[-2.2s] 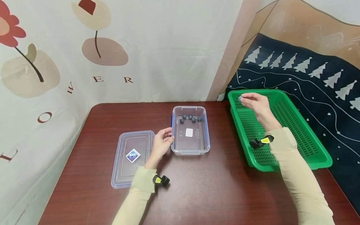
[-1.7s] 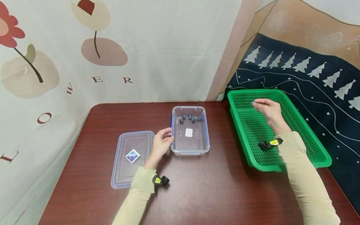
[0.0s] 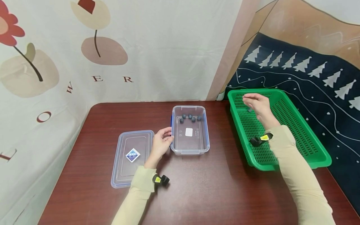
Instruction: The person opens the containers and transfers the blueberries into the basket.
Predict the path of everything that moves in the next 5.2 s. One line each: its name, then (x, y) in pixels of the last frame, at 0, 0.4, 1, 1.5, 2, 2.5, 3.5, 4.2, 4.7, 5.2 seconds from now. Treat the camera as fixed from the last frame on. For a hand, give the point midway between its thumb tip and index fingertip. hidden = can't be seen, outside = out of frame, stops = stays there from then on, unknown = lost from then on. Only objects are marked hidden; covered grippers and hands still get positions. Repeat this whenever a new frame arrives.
right hand: (239, 97) (223, 95) (201, 98) (185, 107) (177, 114) (175, 117) (176, 118) (175, 121) (173, 125) (172, 128)

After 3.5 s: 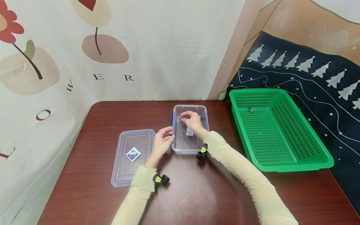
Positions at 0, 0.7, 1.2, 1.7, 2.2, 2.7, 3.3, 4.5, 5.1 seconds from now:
blueberry: (183, 121) (181, 121) (178, 124) (178, 125) (178, 127) (183, 122) (198, 107) (251, 100) (261, 108)
right hand: (177, 117) (176, 120) (174, 124) (173, 127) (172, 127) (177, 121) (193, 107) (245, 100) (255, 108)

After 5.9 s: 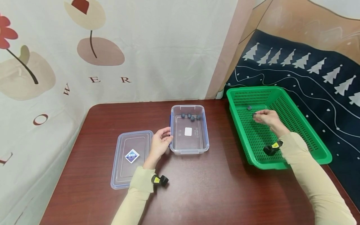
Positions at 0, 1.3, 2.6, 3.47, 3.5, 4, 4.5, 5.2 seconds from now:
right hand: (250, 115) (223, 94) (184, 112) (183, 116) (183, 116) (183, 119) (183, 123) (182, 124)

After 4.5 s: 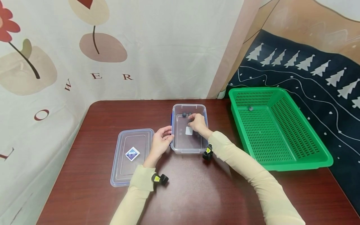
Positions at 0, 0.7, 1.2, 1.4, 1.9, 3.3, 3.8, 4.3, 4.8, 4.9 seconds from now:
blueberry: hidden (188, 120) (189, 115) (193, 111) (209, 103) (258, 100) (263, 105) (264, 111) (247, 124) (247, 124)
right hand: (184, 122) (183, 123) (184, 116) (188, 111) (204, 103) (254, 98) (261, 103) (261, 108) stops

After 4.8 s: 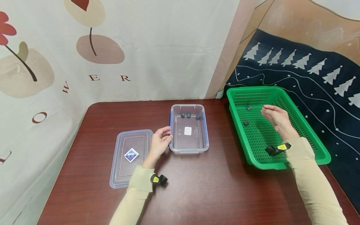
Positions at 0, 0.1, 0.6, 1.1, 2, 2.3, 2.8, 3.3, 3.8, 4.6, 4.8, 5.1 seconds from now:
right hand: (260, 108) (259, 107) (247, 100) (228, 95) (191, 102) (184, 104) (183, 107) (182, 111) (182, 112) (181, 116) stops

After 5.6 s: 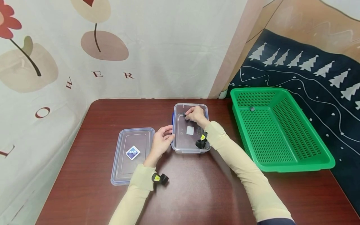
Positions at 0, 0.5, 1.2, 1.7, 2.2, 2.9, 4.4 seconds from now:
blueberry: (188, 115) (188, 109) (209, 99) (237, 96) (256, 104) (260, 111) hidden
right hand: (181, 117) (182, 111) (205, 97) (232, 94) (252, 101) (255, 109) (217, 91)

